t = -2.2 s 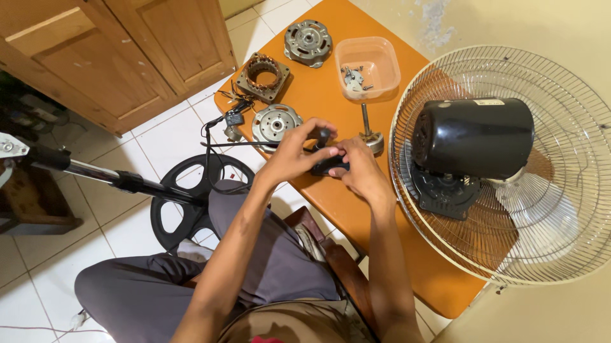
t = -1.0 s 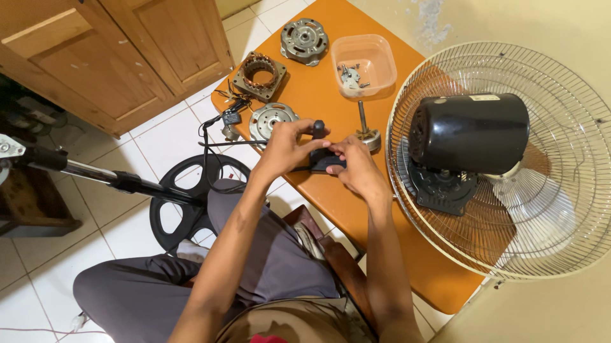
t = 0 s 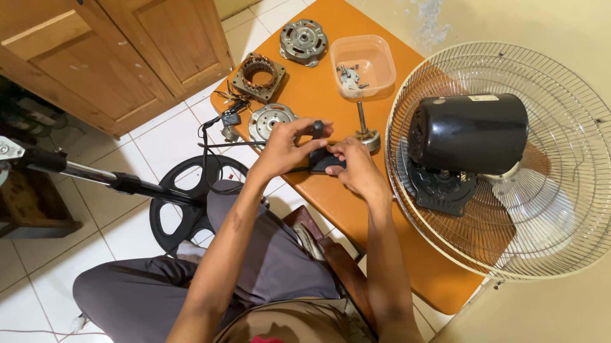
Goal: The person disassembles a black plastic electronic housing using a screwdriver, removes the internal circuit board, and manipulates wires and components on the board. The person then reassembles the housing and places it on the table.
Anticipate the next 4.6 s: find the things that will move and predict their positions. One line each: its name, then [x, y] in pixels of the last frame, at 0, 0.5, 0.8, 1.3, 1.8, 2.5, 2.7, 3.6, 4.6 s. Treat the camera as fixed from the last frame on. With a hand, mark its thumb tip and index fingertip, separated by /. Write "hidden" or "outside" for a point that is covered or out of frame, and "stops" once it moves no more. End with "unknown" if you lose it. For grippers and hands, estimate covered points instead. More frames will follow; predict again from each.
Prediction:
black-handled screwdriver: [318, 130] [320, 133] [307, 130] [315, 144] [317, 144] [319, 148] [316, 144] [314, 145] [314, 140]
left hand: [325, 142]/[331, 119] [325, 146]/[323, 131] [318, 146]/[318, 127] [322, 158]/[324, 139] [318, 156]/[328, 132] [318, 159]/[321, 143] [315, 156]/[317, 138] [320, 154]/[328, 129] [320, 154]/[317, 130]

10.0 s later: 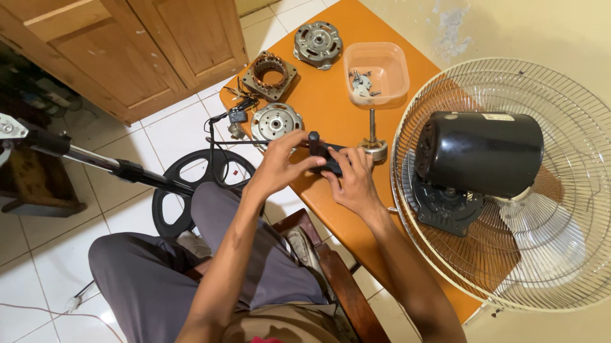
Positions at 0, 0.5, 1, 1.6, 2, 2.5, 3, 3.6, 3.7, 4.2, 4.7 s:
black-handled screwdriver: [314, 143] [312, 150] [324, 156] [331, 149] [312, 147] [313, 148] [306, 140] [340, 138] [344, 133] [379, 130] [376, 135]
black plastic housing cover: [327, 161] [328, 161] [329, 164] [328, 163] [328, 163] [327, 160] [326, 159] [335, 165] [334, 164] [339, 160] [340, 158]
left hand: [322, 161]/[316, 142] [321, 167]/[323, 135] [319, 166]/[322, 137] [322, 161]/[326, 142] [321, 162]/[328, 138] [321, 162]/[319, 127] [318, 154]/[313, 137] [340, 153]/[336, 132] [344, 153]/[338, 133] [329, 181]/[337, 142] [327, 178]/[335, 141]
right hand: [325, 175]/[331, 150] [326, 175]/[331, 150] [325, 174]/[332, 153] [324, 173]/[332, 154] [324, 174]/[331, 152] [324, 175]/[330, 150] [324, 174]/[330, 149] [326, 165]/[338, 150] [334, 162]/[340, 146] [369, 151]/[372, 140] [354, 160]/[370, 142]

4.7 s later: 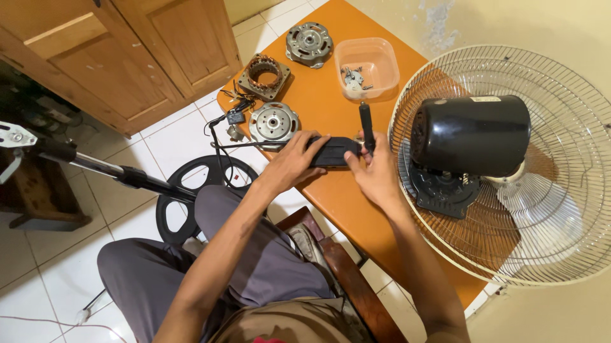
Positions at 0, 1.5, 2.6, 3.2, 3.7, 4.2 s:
black-handled screwdriver: [367, 128] [351, 131] [326, 87] [323, 130] [356, 92] [361, 92]
black plastic housing cover: [333, 152] [309, 123] [288, 121] [289, 118] [305, 108] [324, 95]
black housing half with circuit board: hidden [311, 137] [291, 134] [292, 131] [307, 119] [324, 87]
clear plastic tub of screws: [367, 69] [367, 69] [352, 75] [319, 97] stops
left hand: [322, 173]/[327, 136] [293, 144]/[301, 112] [255, 138]/[273, 111] [258, 137]/[275, 108] [281, 126]/[293, 93] [312, 111]/[313, 77]
right hand: [346, 153]/[361, 135] [352, 141]/[357, 108] [341, 105]/[341, 99] [314, 146]/[321, 133] [329, 130]/[344, 87] [340, 112]/[351, 101]

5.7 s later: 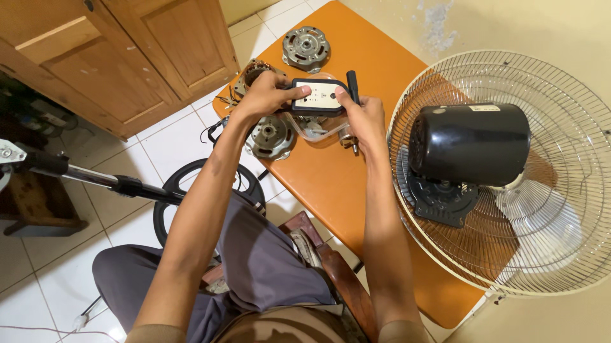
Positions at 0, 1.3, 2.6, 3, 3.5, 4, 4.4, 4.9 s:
black-handled screwdriver: [353, 89] [343, 111] [350, 146] [344, 125] [366, 87] [367, 88] [357, 89] [295, 130]
black plastic housing cover: [315, 110] [309, 123] [304, 130] [306, 148] [330, 75] [348, 78] [344, 67] [344, 67]
black housing half with circuit board: [316, 96] [319, 135] [309, 178] stops
round silver motor end cap: [270, 135] [270, 135] [270, 135] [270, 135] [270, 135] [270, 135] [270, 135] [257, 133]
left hand: [308, 92]/[297, 99] [311, 147]/[297, 119] [298, 142]/[301, 128] [291, 133]/[299, 138] [310, 83]/[307, 55] [323, 76]/[332, 60] [305, 81]/[305, 62] [265, 155]/[252, 113]
right hand: [339, 88]/[340, 107] [330, 130]/[328, 115] [339, 152]/[350, 150] [333, 135]/[336, 136] [353, 94]/[358, 99] [362, 97]/[370, 96] [354, 99]/[366, 89] [287, 147]/[306, 128]

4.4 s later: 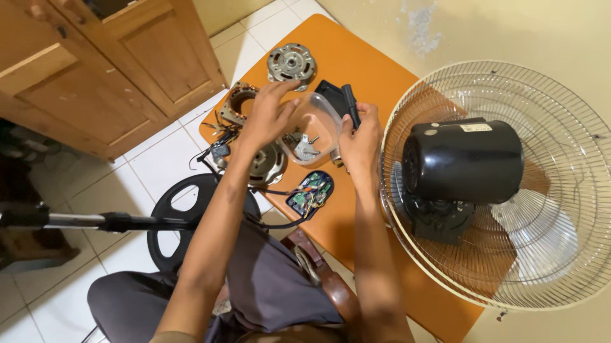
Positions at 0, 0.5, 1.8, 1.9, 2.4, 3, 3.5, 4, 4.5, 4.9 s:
black-handled screwdriver: [350, 106] [290, 150] [319, 142] [319, 141] [268, 138] [271, 131] [286, 142] [266, 177] [225, 161] [230, 157]
clear plastic tub of screws: [310, 129] [310, 129] [335, 109] stops
round silver motor end cap: [264, 164] [254, 159] [283, 132] [284, 132] [282, 126] stops
square stator with copper windings: [243, 105] [243, 105] [243, 105] [243, 105] [244, 100] [258, 88] stops
left hand: [297, 100]/[297, 81] [261, 177]/[245, 135] [288, 145]/[269, 123] [277, 139]/[264, 125] [237, 113]/[220, 95] [241, 94]/[234, 75] [236, 117]/[226, 100] [223, 163]/[223, 156] [211, 158]/[201, 152] [209, 154]/[202, 147]
right hand: [348, 117]/[359, 106] [283, 168]/[301, 147] [321, 150]/[329, 137] [318, 147]/[327, 134] [267, 150]/[273, 124] [269, 141]/[276, 124] [280, 147]/[289, 128] [270, 181]/[266, 171] [235, 166]/[231, 160] [236, 162]/[234, 158]

